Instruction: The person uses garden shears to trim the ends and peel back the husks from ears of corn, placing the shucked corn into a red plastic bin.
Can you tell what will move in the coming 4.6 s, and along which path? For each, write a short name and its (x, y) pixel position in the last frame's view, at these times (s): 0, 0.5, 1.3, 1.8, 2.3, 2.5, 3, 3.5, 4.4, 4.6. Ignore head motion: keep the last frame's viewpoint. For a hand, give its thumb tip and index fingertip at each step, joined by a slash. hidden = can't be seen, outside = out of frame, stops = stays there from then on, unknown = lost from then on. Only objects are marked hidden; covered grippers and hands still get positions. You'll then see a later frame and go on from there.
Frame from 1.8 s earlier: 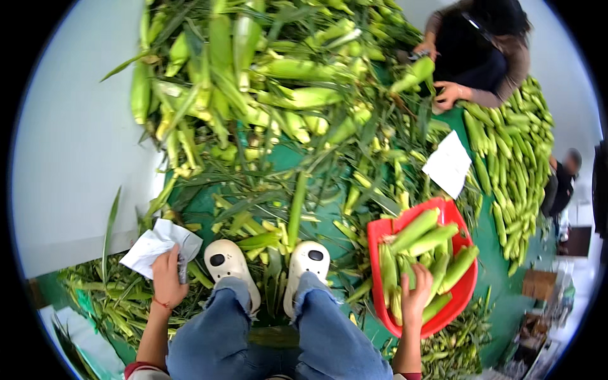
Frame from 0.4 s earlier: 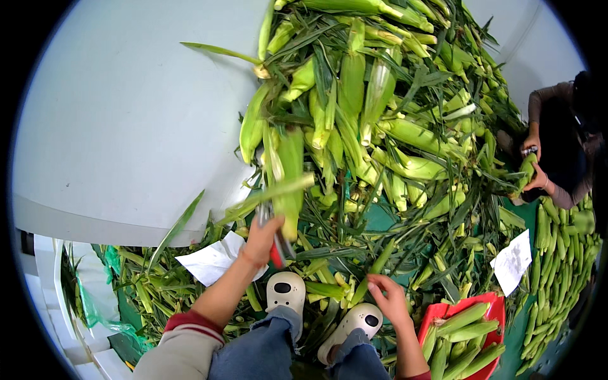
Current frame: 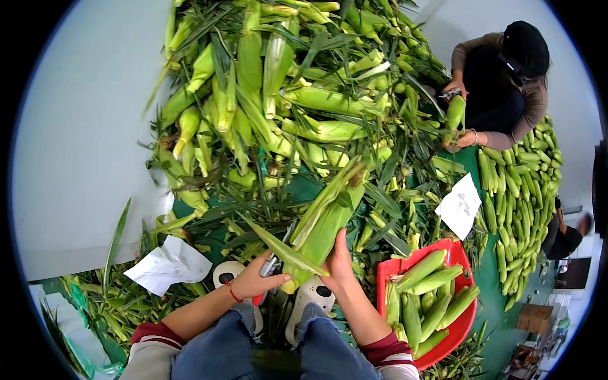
red-handled garden shears: (274, 261) (230, 245) (295, 271) (291, 274) (295, 263) (291, 257) (288, 261) (276, 234) (268, 217) (261, 218)
green ear of corn: (323, 226) (360, 229) (359, 223) (351, 229) (346, 238) (327, 254) (328, 259) (314, 255) (295, 241) (292, 238)
left hand: (285, 278)/(286, 257) (243, 243)/(239, 232) (299, 269)/(312, 263) (299, 282)/(303, 268) (294, 285)/(301, 238) (289, 278)/(296, 235) (286, 279)/(294, 247) (291, 254)/(287, 222) (280, 229)/(286, 209) (271, 227)/(279, 208)
right hand: (344, 230)/(317, 223) (385, 225)/(360, 215) (360, 238)/(375, 218) (348, 237)/(360, 221) (351, 250)/(349, 234) (333, 260)/(335, 243) (325, 265)/(335, 246) (313, 275)/(325, 242) (329, 229)/(327, 240) (335, 214)/(326, 221)

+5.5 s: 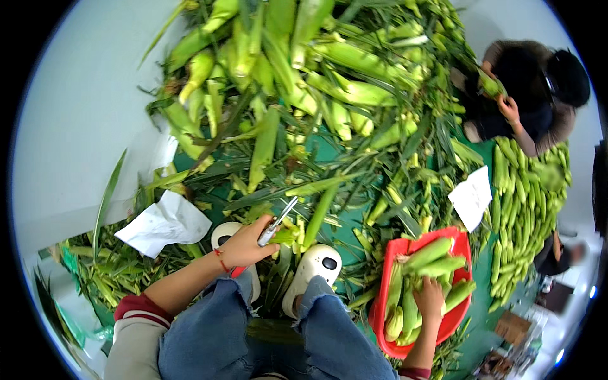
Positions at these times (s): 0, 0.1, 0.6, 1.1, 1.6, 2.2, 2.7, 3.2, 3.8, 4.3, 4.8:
red-handled garden shears: (272, 229) (262, 209) (241, 97) (228, 82) (280, 221) (300, 226) (308, 228) (300, 224) (301, 242) (274, 211) (279, 217)
green ear of corn: (244, 49) (244, 49) (244, 49) (232, 45) (333, 177) (354, 197) (361, 203) (356, 207) (371, 213) (360, 211) (375, 221)
left hand: (275, 245)/(272, 224) (268, 225)/(260, 205) (252, 100)/(237, 97) (244, 65)/(236, 67) (279, 237)/(278, 213) (299, 243)/(297, 216) (311, 246)/(303, 215) (301, 243)/(298, 215) (312, 246)/(321, 233) (287, 211)/(286, 195) (293, 235)/(285, 207)
right hand: (411, 292)/(421, 276) (413, 292)/(424, 277) (324, 238)/(326, 223) (318, 238)/(319, 223) (334, 193)/(346, 181) (362, 200)/(355, 186) (374, 202)/(378, 192) (367, 202)/(377, 191) (397, 215)/(388, 201) (392, 209)/(372, 189) (404, 216)/(381, 192)

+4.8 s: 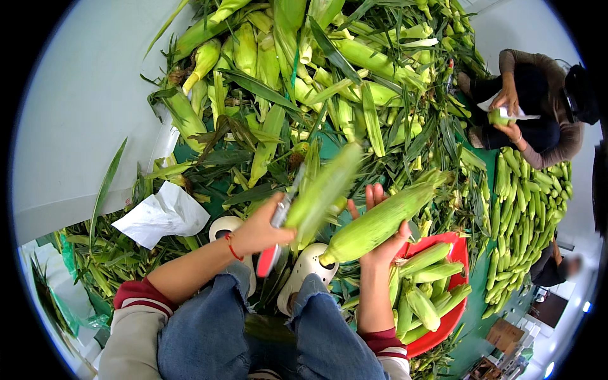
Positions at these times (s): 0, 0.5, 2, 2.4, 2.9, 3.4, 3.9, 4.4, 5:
red-handled garden shears: (281, 214) (291, 223) (268, 178) (298, 195) (287, 181) (274, 175) (275, 175) (297, 188) (288, 184)
green ear of corn: (378, 224) (376, 210) (345, 216) (318, 218) (314, 211) (317, 203) (319, 204) (318, 204) (333, 223)
left hand: (294, 233)/(288, 203) (307, 242)/(306, 221) (275, 198)/(276, 175) (303, 215)/(301, 184) (304, 201)/(307, 174) (286, 191)/(293, 165) (279, 194)/(295, 166) (316, 209)/(304, 177) (297, 210)/(308, 181)
right hand: (408, 221)/(386, 195) (393, 219)/(372, 192) (332, 239)/(350, 205) (309, 241)/(326, 207) (318, 208)/(331, 215) (340, 200)/(340, 195) (351, 186)/(348, 179) (327, 201)/(331, 196) (349, 202)/(337, 194)

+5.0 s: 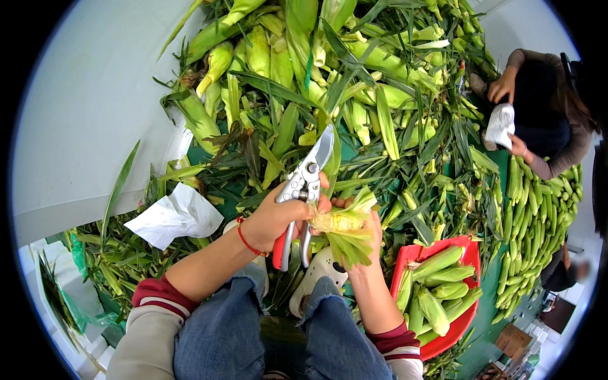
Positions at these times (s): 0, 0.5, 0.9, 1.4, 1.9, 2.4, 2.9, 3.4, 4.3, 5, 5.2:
red-handled garden shears: (304, 187) (265, 176) (310, 193) (281, 182) (274, 190) (274, 194) (258, 187) (292, 181) (260, 220) (191, 97) (210, 102)
green ear of corn: (348, 226) (347, 209) (334, 207) (322, 212) (316, 216) (319, 218) (307, 211) (352, 229) outside hidden hidden
left hand: (312, 213)/(324, 184) (289, 190)/(284, 163) (327, 222)/(309, 185) (292, 201)/(297, 172) (283, 194)/(298, 175) (286, 191)/(298, 175) (273, 187)/(281, 169) (293, 191)/(316, 179) (283, 210)/(297, 173) (205, 101)/(188, 96) (218, 78)/(222, 83)
right hand: (364, 205)/(352, 197) (369, 210)/(368, 206) (343, 217)/(341, 214) (352, 206)/(342, 211) (343, 220)/(341, 202) (344, 212)/(354, 207) (340, 213)/(353, 187) (350, 275)/(408, 236) outside (350, 276)/(351, 266) (344, 261)/(344, 251)

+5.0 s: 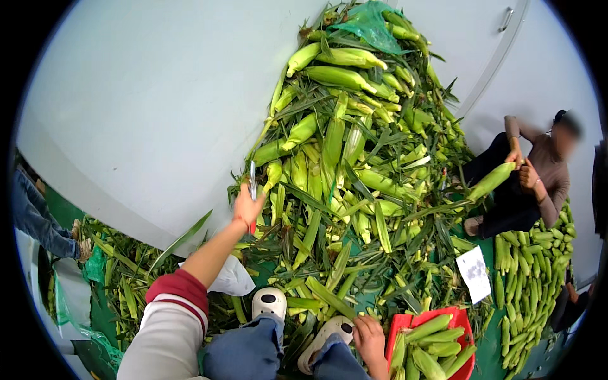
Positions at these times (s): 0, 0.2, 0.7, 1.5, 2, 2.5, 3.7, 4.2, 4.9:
red-handled garden shears: (253, 190) (263, 198) (269, 263) (320, 307) (317, 306) (300, 282) (276, 216) (320, 277) (312, 272)
green ear of corn: (274, 173) (278, 171) (303, 219) (378, 268) (414, 280) hidden hidden hidden hidden
green ear of corn with brown silk: (255, 210) (255, 210) (255, 210) (255, 210) (255, 210) (255, 210) (299, 214) (377, 257) (383, 280)
left hand: (262, 196)/(250, 189) (272, 182)/(273, 186) (282, 273)/(280, 258) (326, 324)/(332, 302) (320, 323)/(331, 295) (302, 295)/(300, 278) (289, 229)/(288, 206) (334, 284)/(333, 277) (324, 288)/(325, 269)
right hand: (355, 329)/(356, 321) (351, 320)/(351, 312) (342, 278)/(337, 272) (376, 271)/(385, 264) (382, 290)/(403, 283) outside (342, 263)/(345, 248) (381, 266)/(373, 258) (405, 277)/(383, 259)

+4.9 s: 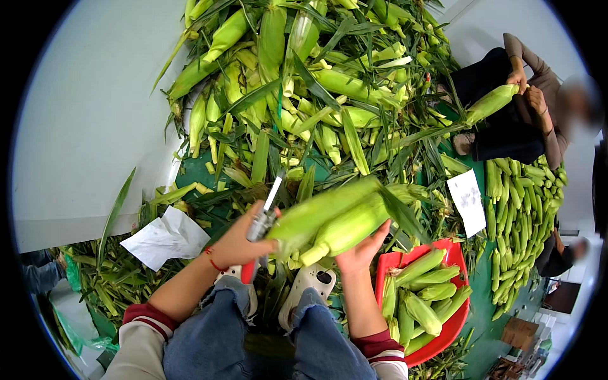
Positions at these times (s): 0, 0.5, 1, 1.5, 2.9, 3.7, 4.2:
red-handled garden shears: (259, 225) (276, 242) (303, 259) (293, 219) (281, 200) (267, 195) (256, 199)
green ear of corn with brown silk: (359, 223) (378, 204) (370, 211) (339, 220) (321, 224) (307, 219) (307, 218)
left hand: (279, 246)/(278, 216) (282, 245)/(292, 231) (314, 260)/(321, 247) (296, 239)/(296, 215) (303, 224)/(293, 193) (282, 214)/(285, 188) (271, 222)/(278, 190)
right hand: (389, 217)/(357, 193) (378, 206)/(379, 196) (349, 215)/(368, 204) (344, 249)/(357, 218) (307, 247)/(325, 217) (329, 213)/(327, 207) (335, 220)/(336, 204)

